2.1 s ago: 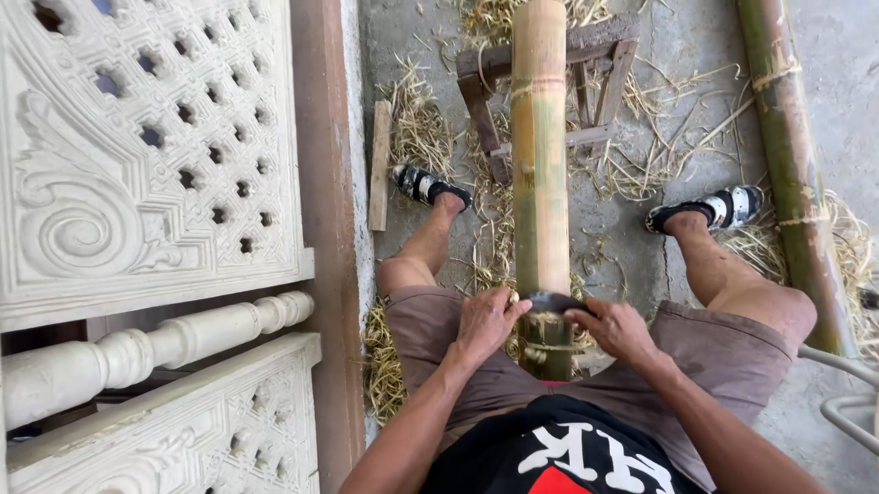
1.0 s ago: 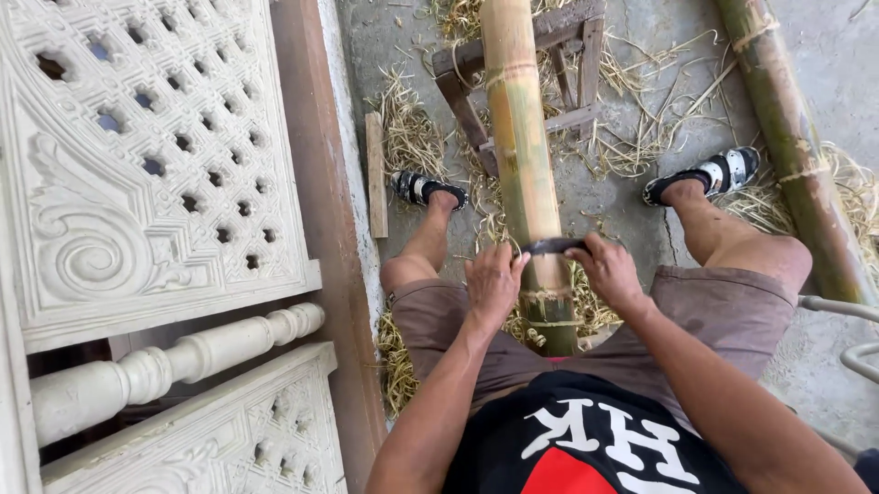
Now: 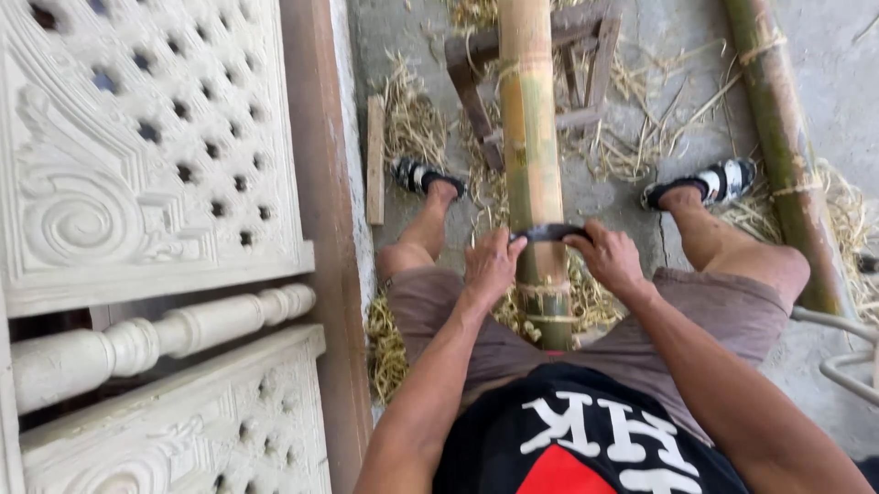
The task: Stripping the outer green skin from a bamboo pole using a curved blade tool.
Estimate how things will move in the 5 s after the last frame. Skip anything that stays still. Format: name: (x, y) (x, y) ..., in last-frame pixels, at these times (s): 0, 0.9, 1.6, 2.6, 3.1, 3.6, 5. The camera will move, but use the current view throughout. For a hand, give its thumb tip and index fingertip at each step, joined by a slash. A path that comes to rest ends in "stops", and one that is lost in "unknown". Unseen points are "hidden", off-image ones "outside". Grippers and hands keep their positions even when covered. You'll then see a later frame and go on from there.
curved sickle blade: (547, 232) (546, 268) (542, 223) (541, 261) (413, 175) hidden (463, 176)
partly peeled bamboo pole: (533, 165) (533, 165) (533, 165) (533, 165) (532, 183) (540, 187) (544, 181)
left hand: (525, 243)/(508, 250) (523, 272)/(508, 277) (518, 240)/(504, 248) (513, 264)/(500, 271) (446, 217)/(445, 226) (512, 242)/(521, 268) (460, 225)/(457, 220)
right hand: (567, 247)/(588, 252) (566, 275)/(586, 282) (562, 231)/(584, 234) (568, 271)/(588, 272) (551, 253)/(574, 246) (530, 235)/(567, 236) (525, 235)/(574, 218)

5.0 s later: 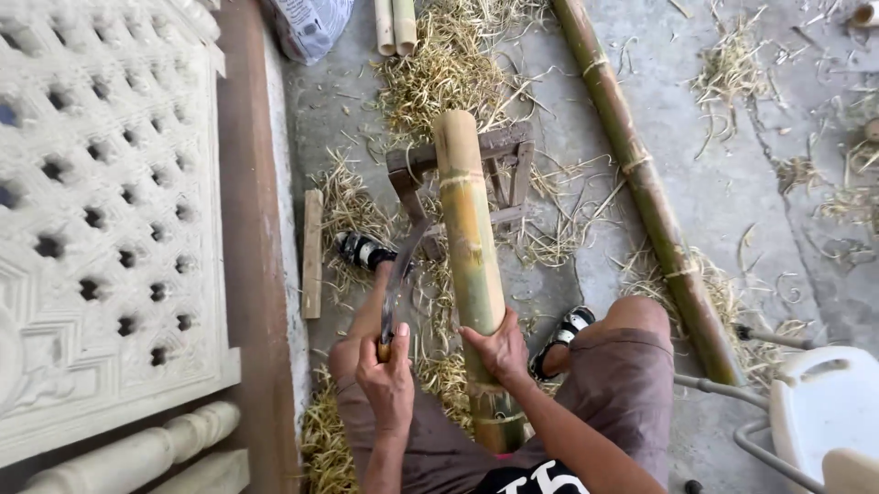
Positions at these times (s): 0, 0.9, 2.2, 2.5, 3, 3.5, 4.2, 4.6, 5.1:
curved sickle blade: (396, 281) (477, 258) (469, 178) (475, 208) (488, 247) (500, 303) (502, 399) (463, 235) (444, 123)
left hand: (396, 332)/(393, 327) (444, 270)/(435, 287) (454, 185)/(435, 202) (462, 214)/(440, 227) (472, 255)/(449, 270) (483, 310)/(456, 322) (496, 397)/(467, 405) (450, 241)/(432, 260) (431, 134)/(416, 147)
right hand: (463, 329)/(508, 305) (535, 238)/(539, 230) (484, 189)/(502, 193) (488, 216)/(506, 219) (502, 257)/(521, 265) (512, 306)/(534, 318) (526, 417)/(533, 413) (487, 239)/(498, 239) (463, 133)/(474, 134)

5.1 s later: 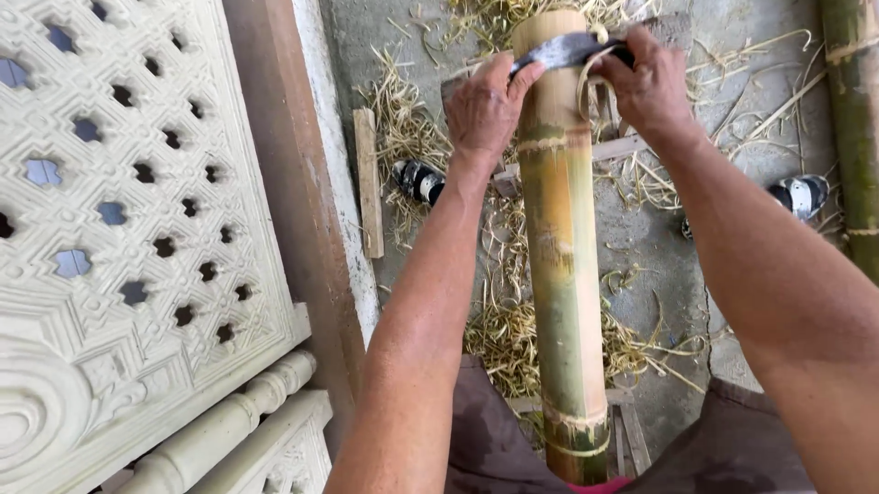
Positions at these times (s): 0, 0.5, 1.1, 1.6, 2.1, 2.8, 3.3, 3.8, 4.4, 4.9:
curved sickle blade: (563, 51) (576, 139) (592, 372) (578, 251) (550, 46) (561, 120) (562, 210) (564, 53) (581, 192) (588, 330)
left hand: (541, 77)/(512, 91) (555, 160)/(524, 170) (581, 393)/(545, 399) (532, 275)/(508, 294) (524, 67)/(502, 90) (538, 139)/(510, 155) (536, 229)/(510, 244) (537, 72)/(512, 96) (558, 208)/(526, 222) (567, 348)/(531, 354)
right hand: (592, 68)/(610, 67) (605, 157)/(626, 158) (629, 381)/(639, 385) (742, 229)/(767, 189) (584, 55)/(606, 61) (594, 131)/(618, 137) (598, 219)/(619, 224) (599, 61)/(625, 72) (606, 203)/(636, 211) (624, 335)/(643, 348)

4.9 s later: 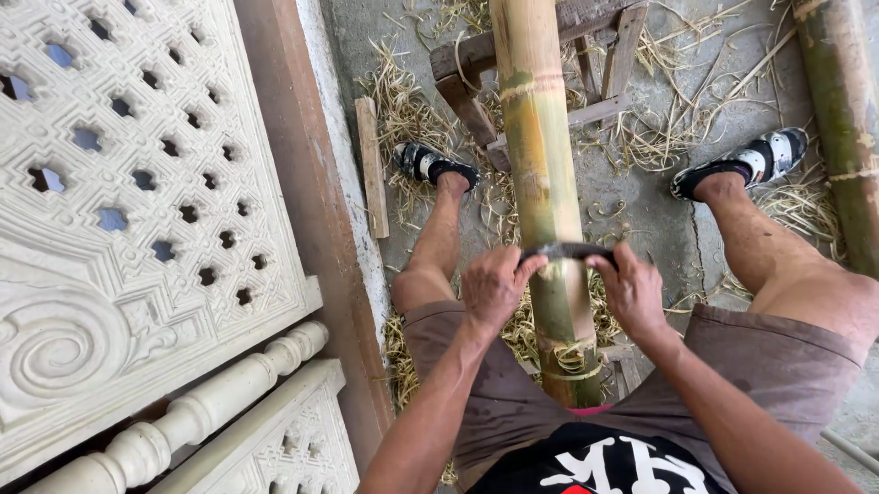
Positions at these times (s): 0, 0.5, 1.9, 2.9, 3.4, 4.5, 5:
curved sickle blade: (563, 251) (552, 286) (541, 194) (530, 130) (517, 50) (553, 307) (507, 35)
left hand: (544, 264)/(513, 276) (532, 294)/(504, 306) (522, 207)/(497, 222) (509, 142)/(488, 164) (495, 68)/(478, 85) (530, 312)/(508, 322) (488, 50)/(471, 74)
right hand: (595, 253)/(615, 267) (588, 302)/(600, 305) (568, 202)/(598, 203) (560, 133)/(578, 142) (544, 49)/(568, 55) (580, 325)/(606, 332) (535, 33)/(558, 37)

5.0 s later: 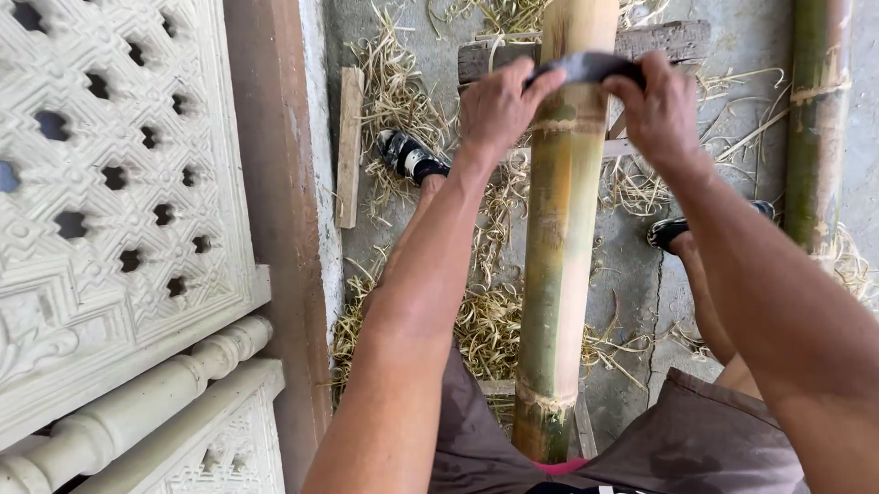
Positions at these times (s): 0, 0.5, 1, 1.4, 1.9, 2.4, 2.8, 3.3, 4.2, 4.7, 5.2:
curved sickle blade: (581, 66) (580, 140) (578, 287) (565, 388) (563, 246) (567, 79) (570, 155) (569, 288) (578, 255) (594, 129) (588, 345)
left hand: (557, 79)/(524, 97) (558, 155)/(527, 166) (558, 300)/(525, 299) (548, 400)/(511, 397) (540, 254)/(511, 262) (540, 97)/(508, 108) (546, 175)/(517, 183) (547, 306)/(516, 302) (556, 266)/(523, 274) (571, 139)/(538, 153) (566, 357)/(529, 357)
right hand: (613, 73)/(635, 84) (608, 152)/(629, 160) (604, 299)/(627, 314) (592, 403)/(616, 416) (592, 254)/(609, 269) (595, 88)/(624, 89) (600, 170)/(627, 177) (593, 301)/(624, 311) (609, 268)/(620, 277) (622, 138)/(635, 145) (610, 355)/(634, 365)

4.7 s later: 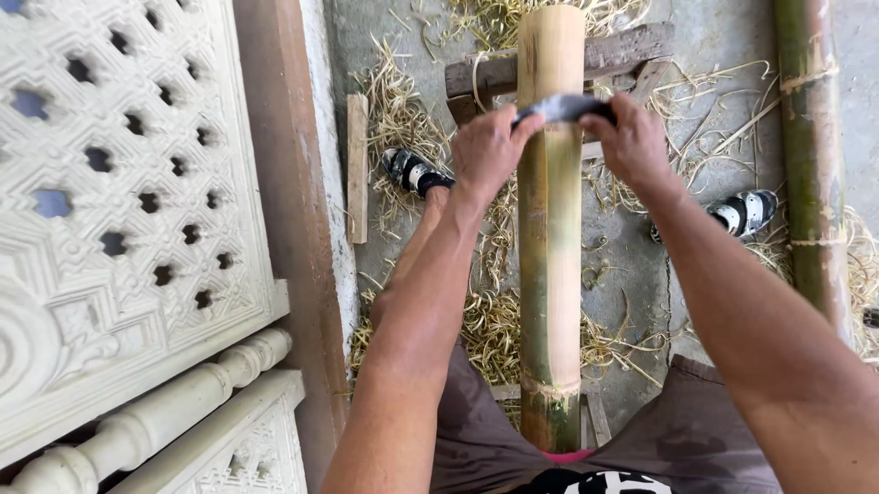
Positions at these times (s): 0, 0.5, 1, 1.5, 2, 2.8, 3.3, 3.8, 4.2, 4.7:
curved sickle blade: (562, 108) (576, 308) (576, 352) (569, 375) (564, 370) (573, 334) (578, 348) (583, 350) (567, 352) (404, 322)
left hand: (540, 118)/(514, 136) (555, 319)/(522, 324) (558, 361)/(533, 363) (551, 385)/(521, 380) (542, 375)/(519, 377) (545, 345)/(524, 355) (556, 361)/(528, 370) (556, 360)/(530, 369) (520, 374)/(505, 386) (408, 378)/(416, 383)
right hand: (588, 115)/(602, 122) (599, 316)/(623, 325) (603, 363)/(618, 365) (590, 389)/(613, 390) (588, 383)/(611, 386) (599, 348)/(615, 350) (599, 352)/(617, 354) (602, 357)/(617, 354) (639, 357)/(644, 346) (531, 326)/(594, 309)

